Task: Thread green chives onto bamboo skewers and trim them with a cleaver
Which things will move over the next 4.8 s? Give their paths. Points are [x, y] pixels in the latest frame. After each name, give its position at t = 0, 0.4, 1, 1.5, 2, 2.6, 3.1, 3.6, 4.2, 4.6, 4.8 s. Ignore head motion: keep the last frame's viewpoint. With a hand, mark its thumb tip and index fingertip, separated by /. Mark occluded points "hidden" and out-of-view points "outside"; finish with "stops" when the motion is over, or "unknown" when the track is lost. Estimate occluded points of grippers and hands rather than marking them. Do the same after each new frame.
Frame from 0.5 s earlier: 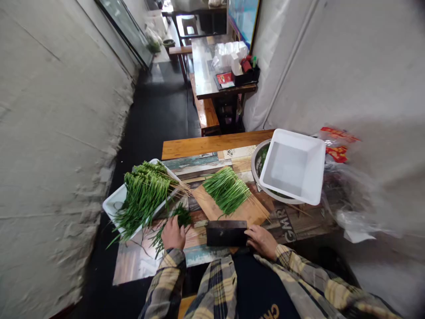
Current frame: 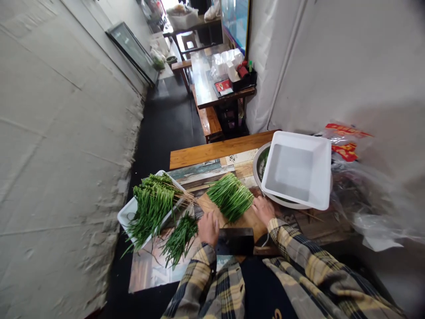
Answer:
large bunch of skewered chives: [229, 195] [229, 190] [228, 192] [228, 184] [227, 184] [226, 186] [224, 186] [226, 188] stops
small bunch of skewered chives: hidden hidden [249, 197] [242, 203] [242, 204] [268, 223] [231, 196] hidden hidden hidden hidden
left hand: [216, 219]/[214, 211] [237, 209]/[234, 195] [234, 211]/[228, 197] [227, 190]/[222, 179] [226, 194]/[220, 179] [222, 201]/[217, 187] [219, 203]/[220, 190] [217, 197]/[212, 186] [227, 199]/[220, 182] [227, 197]/[220, 179] [222, 202]/[215, 186]
right hand: [253, 204]/[254, 206] [256, 201]/[257, 204] [256, 212]/[255, 215] [254, 194]/[250, 193] [261, 207]/[261, 209] [295, 239]/[291, 233] [255, 203]/[254, 206] [244, 192]/[243, 194] [245, 199]/[247, 187] [244, 197]/[247, 186] [249, 204]/[247, 195]

